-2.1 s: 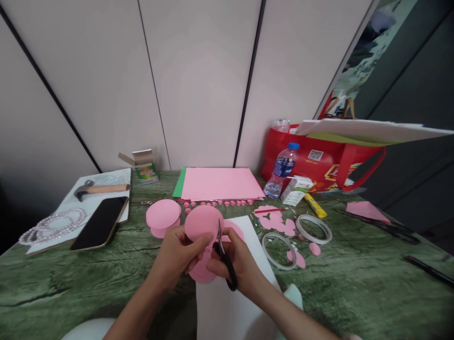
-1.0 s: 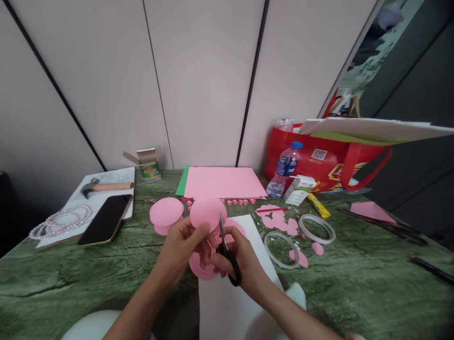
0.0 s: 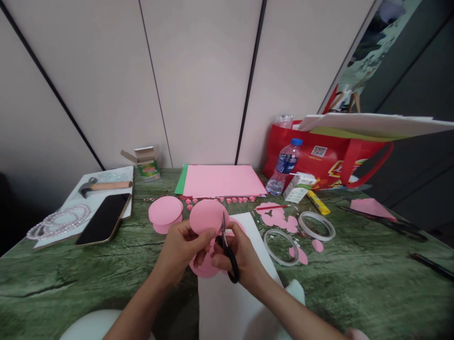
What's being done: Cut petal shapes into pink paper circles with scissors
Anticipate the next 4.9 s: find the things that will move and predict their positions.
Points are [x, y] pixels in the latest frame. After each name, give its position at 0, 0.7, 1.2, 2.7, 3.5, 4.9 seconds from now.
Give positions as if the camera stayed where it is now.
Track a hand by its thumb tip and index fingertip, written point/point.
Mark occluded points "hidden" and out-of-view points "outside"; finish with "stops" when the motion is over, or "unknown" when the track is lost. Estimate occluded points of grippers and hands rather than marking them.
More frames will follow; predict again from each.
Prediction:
left hand: [217, 230]/[210, 244] [213, 228]/[208, 240] [213, 227]/[208, 240] [207, 222]/[205, 233] [213, 229]/[207, 243] [213, 230]/[208, 241]

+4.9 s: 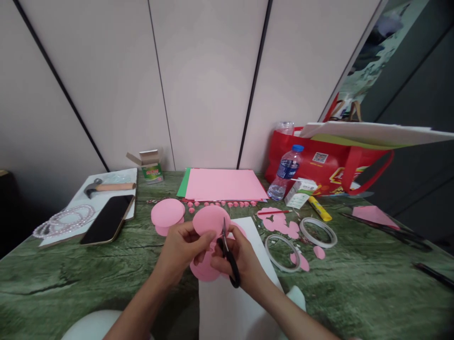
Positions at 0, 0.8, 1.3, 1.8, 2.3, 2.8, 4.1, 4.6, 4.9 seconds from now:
right hand: [207, 267]/[219, 234] [209, 265]/[221, 233] [210, 262]/[222, 233] [209, 258]/[221, 233] [208, 268]/[219, 232] [210, 265]/[221, 233] [210, 265]/[220, 239] [209, 262]/[217, 245] [206, 269]/[216, 247]

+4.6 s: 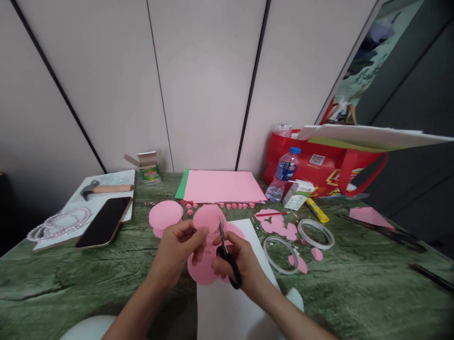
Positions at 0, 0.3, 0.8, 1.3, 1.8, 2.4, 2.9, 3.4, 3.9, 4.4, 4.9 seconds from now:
left hand: [211, 230]/[206, 241] [213, 232]/[205, 247] [213, 233]/[207, 245] [211, 228]/[207, 238] [215, 235]/[209, 247] [212, 231]/[205, 243] [213, 229]/[208, 246] [217, 238]/[208, 253] [214, 236]/[207, 250] [210, 233]/[202, 247] [214, 231]/[211, 254]
right hand: [208, 264]/[216, 248] [204, 272]/[215, 249] [207, 271]/[218, 247] [206, 265]/[217, 251] [206, 270]/[216, 248] [208, 266]/[215, 254] [206, 267]/[214, 257] [207, 276]/[213, 253] [207, 274]/[216, 254] [207, 270]/[216, 255] [206, 274]/[214, 261]

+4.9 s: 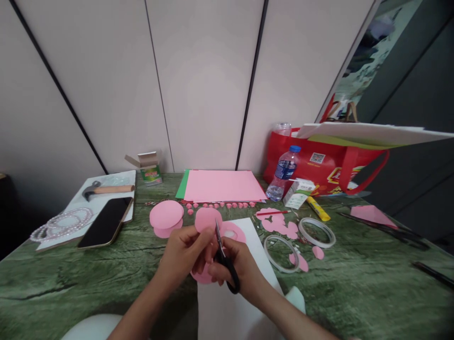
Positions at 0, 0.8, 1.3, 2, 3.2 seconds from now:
left hand: [213, 230]/[211, 253] [216, 234]/[209, 255] [205, 224]/[205, 243] [216, 233]/[216, 252] [209, 229]/[207, 246]

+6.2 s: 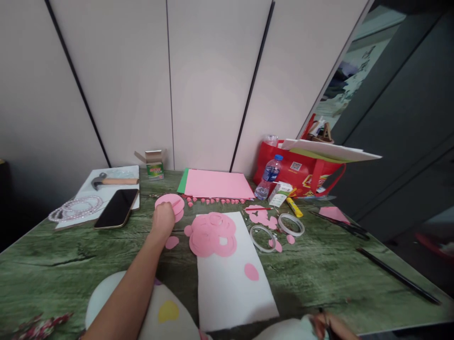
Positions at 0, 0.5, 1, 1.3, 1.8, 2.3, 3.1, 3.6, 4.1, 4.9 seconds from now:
black-handled scissors: hidden [246, 238] [189, 219] [234, 208] [238, 249] [226, 174] [228, 224] [221, 220] [228, 215] [233, 221]
pink paper circle: [170, 203] [171, 189] [168, 188] [178, 175] [178, 174] [184, 178] [210, 194] [207, 196] [211, 195] [216, 196]
left hand: [176, 208]/[172, 203] [162, 196]/[164, 194] [162, 192]/[158, 189] [174, 183]/[173, 182] [180, 181]/[177, 183] [187, 185]/[184, 184] [214, 201]/[212, 204] [212, 203]/[211, 207] [217, 205]/[215, 213] [223, 207]/[221, 220]

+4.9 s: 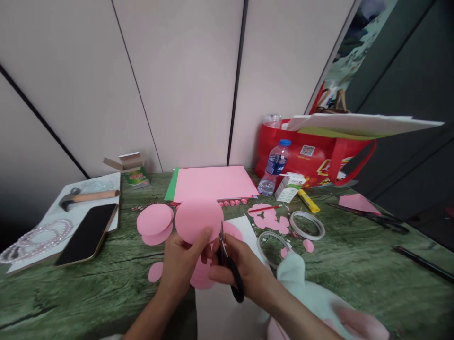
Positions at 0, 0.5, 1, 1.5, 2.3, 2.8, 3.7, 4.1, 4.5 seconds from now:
left hand: [212, 231]/[210, 252] [208, 230]/[206, 255] [210, 232]/[207, 256] [210, 233]/[207, 259] [214, 236]/[207, 259] [213, 234]/[207, 258] [210, 231]/[206, 255] [213, 234]/[205, 261] [212, 234]/[203, 259]
right hand: [209, 282]/[216, 257] [206, 287]/[215, 261] [206, 284]/[213, 264] [203, 275]/[215, 258] [204, 270]/[215, 251] [203, 268]/[216, 249] [204, 263]/[215, 254] [205, 265]/[217, 239] [207, 264]/[220, 244]

